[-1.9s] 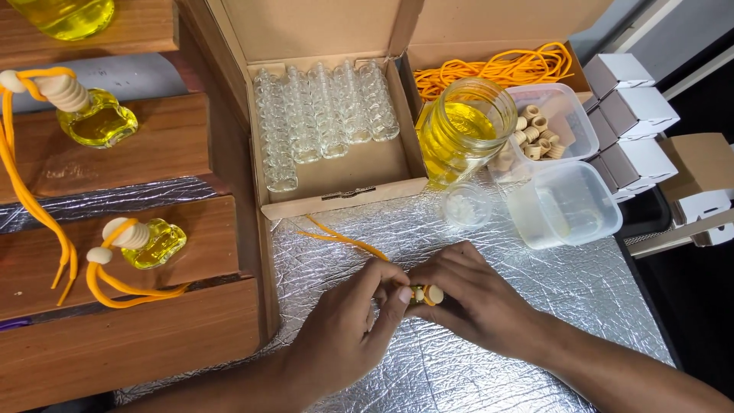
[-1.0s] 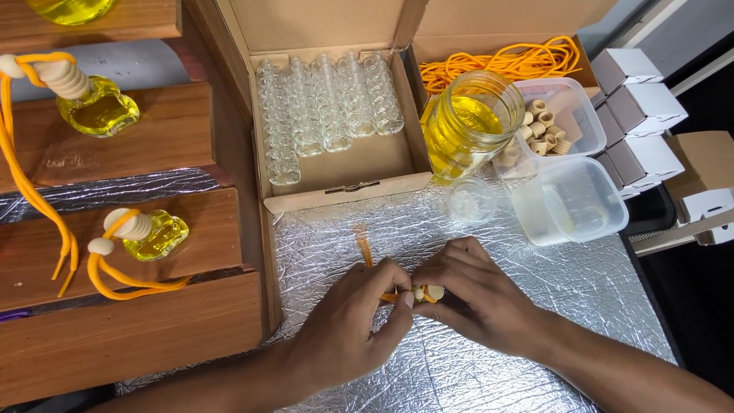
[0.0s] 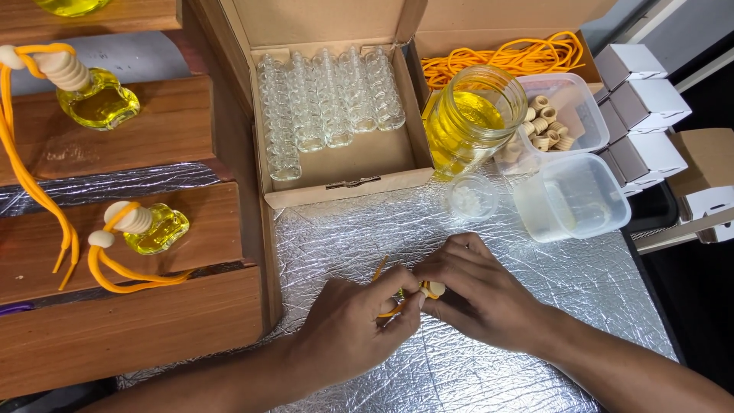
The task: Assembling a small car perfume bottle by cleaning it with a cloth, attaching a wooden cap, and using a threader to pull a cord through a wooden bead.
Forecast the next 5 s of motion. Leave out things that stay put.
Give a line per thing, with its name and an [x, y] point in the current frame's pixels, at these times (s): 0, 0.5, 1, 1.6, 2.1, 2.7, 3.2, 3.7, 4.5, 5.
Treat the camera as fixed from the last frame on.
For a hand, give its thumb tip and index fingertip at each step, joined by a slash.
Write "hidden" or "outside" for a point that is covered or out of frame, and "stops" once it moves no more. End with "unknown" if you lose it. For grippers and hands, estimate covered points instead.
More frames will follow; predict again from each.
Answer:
small yellow perfume bottle with wooden cap and orange cord: [428, 290] [432, 290] [431, 290] [432, 289] [427, 286] [426, 286] [429, 278] [425, 257] [421, 245] [417, 240]
left hand: [423, 304]/[413, 300] [418, 299]/[420, 296] [417, 300]/[416, 297] [417, 299]/[419, 291] [405, 284]/[407, 277] [418, 337]/[411, 342] [404, 297]/[405, 286] [403, 289]/[405, 261] [403, 292]/[405, 245] [404, 291]/[400, 239]
right hand: [416, 310]/[413, 285] [414, 308]/[414, 286] [414, 310]/[412, 286] [414, 309]/[412, 284] [411, 313]/[410, 281] [413, 308]/[410, 280] [419, 295]/[411, 265] [422, 280]/[421, 240] [429, 267]/[431, 239] [432, 263]/[428, 238]

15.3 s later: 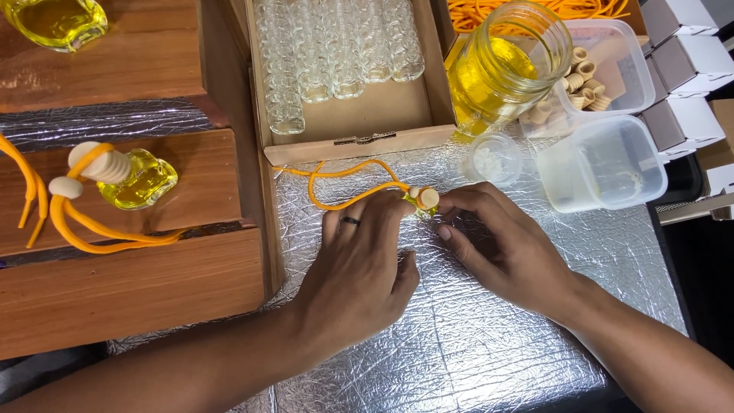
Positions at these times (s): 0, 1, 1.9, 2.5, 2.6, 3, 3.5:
small yellow perfume bottle with wooden cap and orange cord: [422, 202] [419, 204] [420, 206] [420, 207] [420, 205] [417, 189] [414, 174]
left hand: [411, 256]/[411, 212] [413, 258]/[414, 221] [412, 259]/[413, 228] [412, 261]/[413, 229] [412, 260]/[416, 221] [419, 257]/[415, 200] [430, 261]/[415, 224]
right hand: [443, 237]/[438, 204] [443, 249]/[436, 205] [442, 245]/[434, 200] [444, 244]/[436, 199] [444, 243]/[436, 198] [440, 241]/[433, 182] [433, 238]/[431, 170]

